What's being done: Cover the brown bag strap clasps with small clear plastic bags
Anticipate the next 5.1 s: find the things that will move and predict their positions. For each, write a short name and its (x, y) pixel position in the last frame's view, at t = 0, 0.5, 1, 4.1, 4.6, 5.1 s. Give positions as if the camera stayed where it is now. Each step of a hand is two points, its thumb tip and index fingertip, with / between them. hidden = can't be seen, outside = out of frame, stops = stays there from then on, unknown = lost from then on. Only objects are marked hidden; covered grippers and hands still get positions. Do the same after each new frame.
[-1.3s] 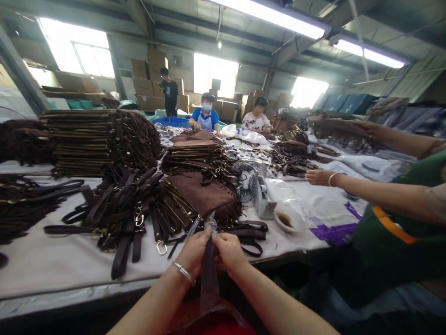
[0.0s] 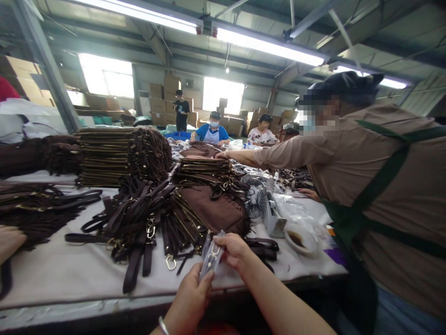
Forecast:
brown strap with metal clasp: (210, 263) (209, 274) (209, 261) (207, 264) (206, 268) (205, 272)
small clear plastic bag: (212, 255) (216, 250) (213, 249) (211, 254) (203, 263) (201, 263)
left hand: (215, 269)/(214, 270) (218, 250)/(219, 263) (214, 258)/(212, 275) (206, 266)/(208, 279) (201, 276)/(204, 281) (198, 280)/(205, 271)
right hand: (212, 235)/(217, 239) (217, 230)/(222, 234) (218, 266)/(212, 265) (276, 237)/(274, 241) (207, 265)/(206, 276) (205, 269)/(205, 275)

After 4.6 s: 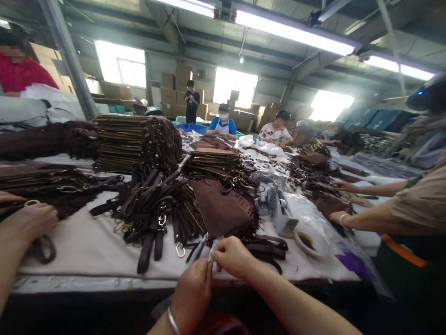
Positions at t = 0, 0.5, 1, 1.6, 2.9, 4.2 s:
brown strap with metal clasp: (215, 258) (214, 262) (213, 267) (206, 288) (226, 303) (221, 277)
small clear plastic bag: (213, 253) (210, 253) (217, 254) (215, 256) (223, 269) (219, 254)
left hand: (211, 265)/(213, 271) (207, 269)/(214, 261) (213, 265)/(215, 268) (214, 268)/(213, 273) (223, 270)/(223, 279) (224, 270)/(222, 282)
right hand: (216, 256)/(215, 266) (215, 259)/(215, 265) (216, 269)/(219, 274) (219, 269)/(215, 272) (223, 272)/(222, 275) (227, 275)/(225, 284)

